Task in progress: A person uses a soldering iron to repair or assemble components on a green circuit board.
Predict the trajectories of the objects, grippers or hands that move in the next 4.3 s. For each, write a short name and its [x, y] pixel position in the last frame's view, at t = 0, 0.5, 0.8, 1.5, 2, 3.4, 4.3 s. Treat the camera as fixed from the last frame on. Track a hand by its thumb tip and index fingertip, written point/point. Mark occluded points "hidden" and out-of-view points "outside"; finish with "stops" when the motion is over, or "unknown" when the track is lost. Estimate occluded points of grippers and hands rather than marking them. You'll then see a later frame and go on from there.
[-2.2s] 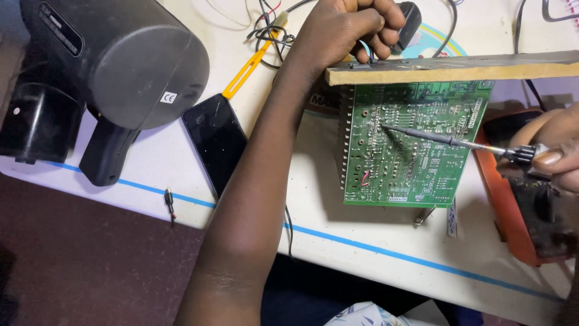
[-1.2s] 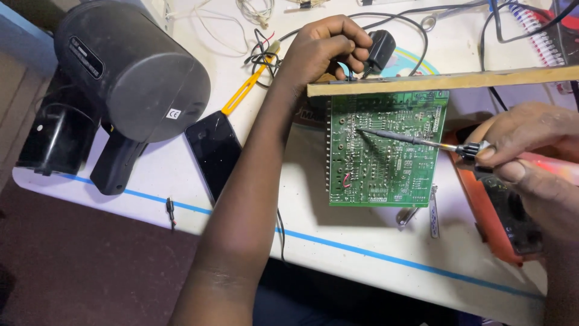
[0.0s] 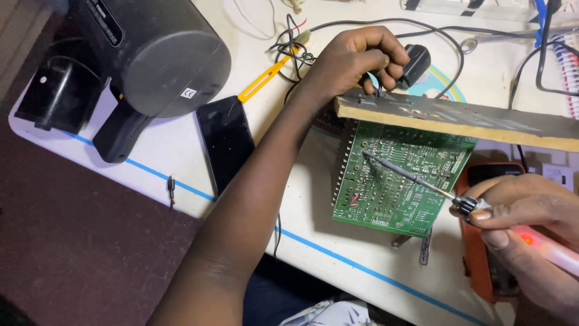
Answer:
soldering iron with red light: [465, 205] [455, 212] [461, 210] [463, 207] [456, 219] [455, 220] [450, 216]
right hand: [494, 230]/[480, 220] [481, 239]/[466, 225] [488, 235]/[474, 218] [493, 230]/[478, 214] [473, 252]/[458, 240] [473, 250]/[459, 238] [474, 251]/[459, 232]

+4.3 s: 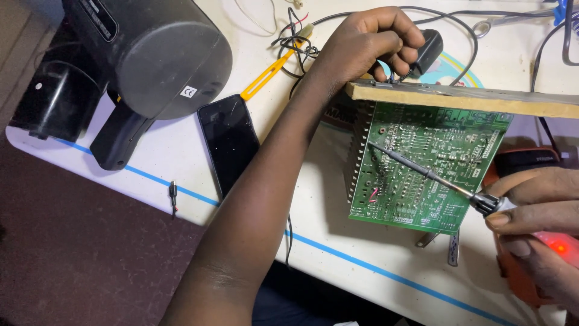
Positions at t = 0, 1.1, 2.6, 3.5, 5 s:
soldering iron with red light: [484, 203] [468, 223] [493, 195] [494, 201] [486, 209]
right hand: [518, 241]/[496, 221] [469, 249]/[455, 247] [533, 215]/[516, 206] [526, 224]/[507, 216] [508, 241]/[494, 233]

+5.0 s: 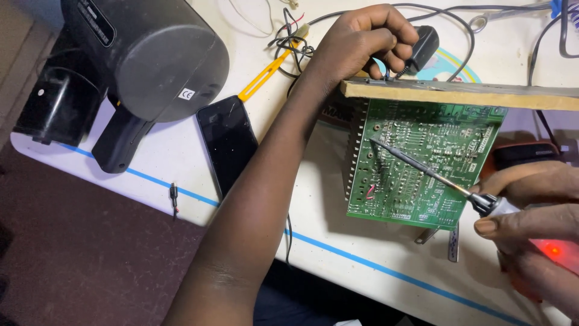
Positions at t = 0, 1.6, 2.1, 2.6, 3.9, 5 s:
soldering iron with red light: [483, 204] hidden [527, 186] [520, 187] [511, 187] [518, 191]

